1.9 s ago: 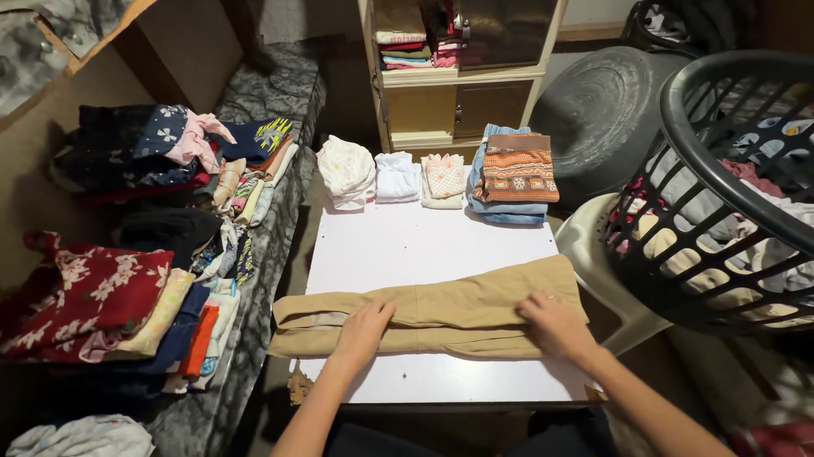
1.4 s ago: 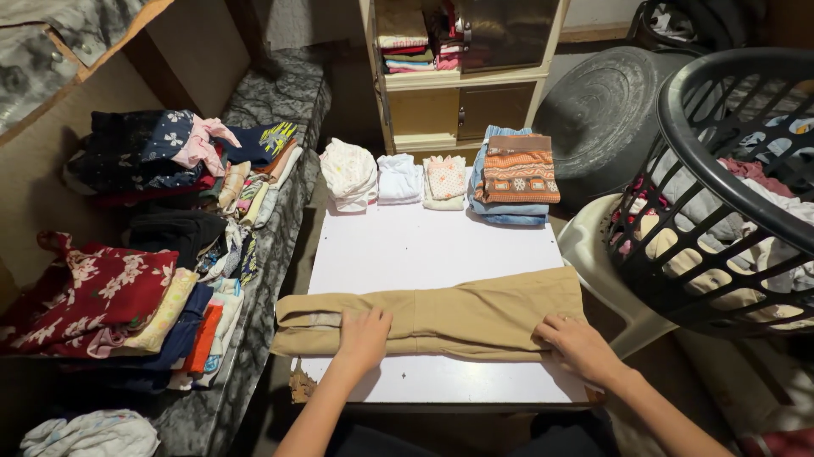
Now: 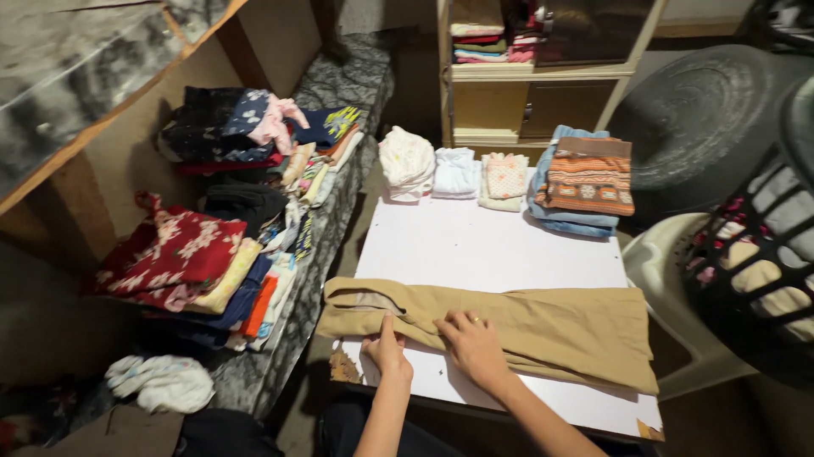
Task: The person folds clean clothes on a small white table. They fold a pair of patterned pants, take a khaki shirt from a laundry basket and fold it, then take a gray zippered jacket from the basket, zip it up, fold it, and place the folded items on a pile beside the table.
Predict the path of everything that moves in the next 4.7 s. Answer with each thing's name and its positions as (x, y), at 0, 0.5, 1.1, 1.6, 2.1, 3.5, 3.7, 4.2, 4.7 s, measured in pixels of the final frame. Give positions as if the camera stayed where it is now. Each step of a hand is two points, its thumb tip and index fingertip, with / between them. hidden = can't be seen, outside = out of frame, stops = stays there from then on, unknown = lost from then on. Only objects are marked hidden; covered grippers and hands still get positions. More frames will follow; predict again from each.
khaki sleeveless garment with crest: (490, 326) (502, 320) (541, 324) (543, 320) (489, 313) (482, 324) (480, 323) (490, 323) (432, 311)
left hand: (389, 313)/(380, 318) (433, 314)/(427, 308) (489, 348)/(495, 301) (485, 325)/(505, 289) (395, 277)/(388, 278) (534, 377)/(521, 319) (538, 384)/(516, 322) (542, 385)/(522, 325) (542, 384)/(511, 357)
right hand: (448, 339)/(439, 320) (458, 351)/(450, 336) (513, 321)/(504, 311) (510, 335)/(504, 320) (599, 305)/(605, 285) (611, 325)/(612, 315) (603, 305)/(610, 281) (620, 311)/(608, 305) (450, 293)/(450, 289)

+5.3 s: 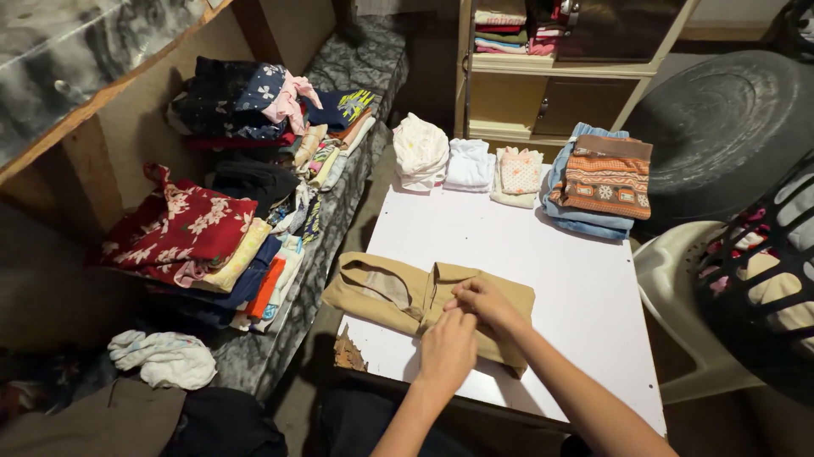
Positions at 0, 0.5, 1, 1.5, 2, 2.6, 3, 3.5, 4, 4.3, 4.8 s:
khaki sleeveless garment with crest: (430, 305) (432, 299) (435, 301) (435, 302) (438, 300) (485, 308) (485, 312) (482, 314) (485, 309) (489, 319) (478, 343)
left hand: (470, 335)/(469, 330) (428, 320)/(418, 308) (423, 319)/(416, 303) (397, 285)/(389, 288) (407, 294)/(412, 285) (479, 363)/(484, 311) (506, 369)/(495, 308) (511, 361)/(496, 305) (514, 355)/(504, 322) (516, 299)/(510, 270) (499, 308)/(471, 296)
right hand: (456, 288)/(452, 290) (460, 308)/(463, 289) (449, 323)/(449, 291) (449, 324)/(447, 289) (442, 323)/(442, 286) (490, 362)/(484, 349) (535, 310)/(540, 294) (529, 318)/(527, 287) (516, 320)/(511, 294) (518, 322)/(513, 298) (515, 327)/(512, 305)

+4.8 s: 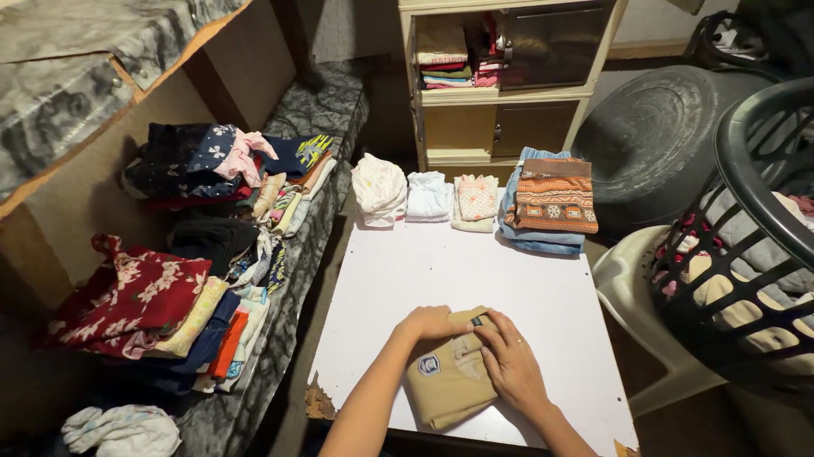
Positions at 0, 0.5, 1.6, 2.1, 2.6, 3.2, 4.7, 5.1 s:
khaki sleeveless garment with crest: (453, 368) (452, 384) (336, 307) (199, 249) (132, 268) (128, 284) stops
left hand: (471, 330)/(445, 320) (457, 352)/(444, 346) (311, 306)/(293, 291) (186, 285)/(162, 265) (223, 307)/(185, 268) (218, 318)/(196, 289) (159, 253)/(137, 237) (360, 233)/(352, 203)
right hand: (484, 349)/(479, 326) (483, 352)/(479, 323) (383, 317)/(373, 305) (270, 255)/(255, 250) (193, 261)/(184, 268) (197, 258)/(224, 246) (292, 292)/(281, 262) (395, 247)/(390, 207)

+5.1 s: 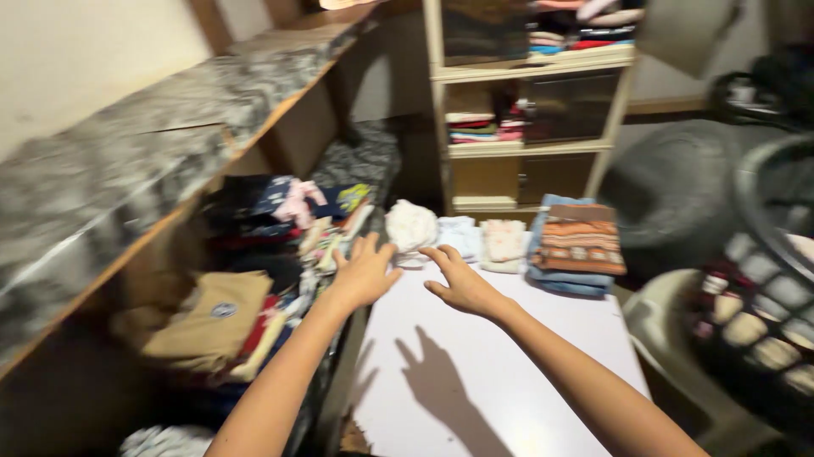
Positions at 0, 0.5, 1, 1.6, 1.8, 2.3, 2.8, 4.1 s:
gray zippered jacket: hidden hidden (779, 270) (769, 277) (743, 272) (809, 272) outside (510, 377)
left hand: (397, 274)/(389, 247) (707, 282)/(739, 234) (765, 309)/(810, 275) (787, 323)/outside (776, 329)/(812, 306) (770, 325)/(802, 304) (762, 323)/(799, 285) (416, 367)/(419, 359)
right hand: (429, 286)/(423, 250) (797, 232)/(779, 219) (811, 305)/outside (776, 340)/(812, 344) (758, 338)/(784, 327) outside outside (535, 344)/(535, 338)

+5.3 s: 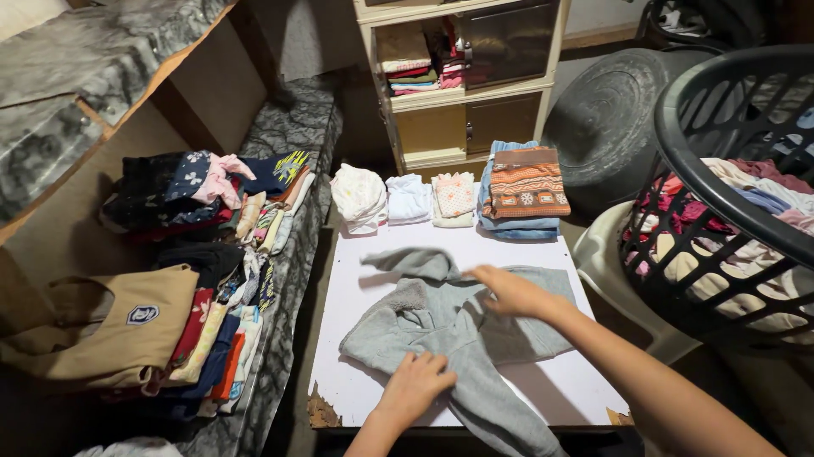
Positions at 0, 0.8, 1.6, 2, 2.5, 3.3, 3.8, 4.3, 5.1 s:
gray zippered jacket: (455, 333) (459, 336) (471, 343) (465, 341) stops
left hand: (441, 385)/(448, 382) (413, 418)/(425, 394) (488, 357)/(490, 350) (519, 333)/(516, 327) (520, 335)/(515, 327) (516, 336)/(515, 327) (520, 335)/(519, 327) (547, 338)/(542, 330) (542, 325)/(540, 325)
right hand: (484, 300)/(463, 274) (543, 398)/(517, 379) (582, 334)/(579, 328) (594, 340)/(594, 326) (562, 336)/(552, 330) (527, 328)/(524, 339) (562, 328)/(556, 339) (562, 334)/(565, 326) (592, 327)/(583, 314)

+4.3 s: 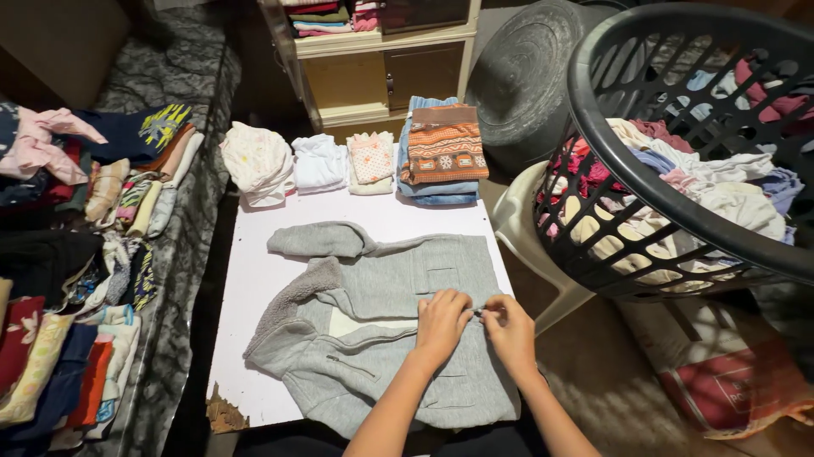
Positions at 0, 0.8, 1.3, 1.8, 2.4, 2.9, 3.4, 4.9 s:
left hand: (472, 314)/(468, 306) (468, 301)/(466, 301) (482, 334)/(482, 321) (484, 326)/(477, 317) (483, 311)/(503, 301) (485, 311)/(485, 300) (487, 305)/(491, 301) (484, 308)/(490, 309)
right hand: (486, 310)/(489, 301) (514, 301)/(506, 289) (489, 336)/(500, 324) (492, 327)/(497, 324) (497, 327)/(499, 328) (498, 324)/(498, 326) (495, 318)/(496, 319) (491, 319)/(491, 320)

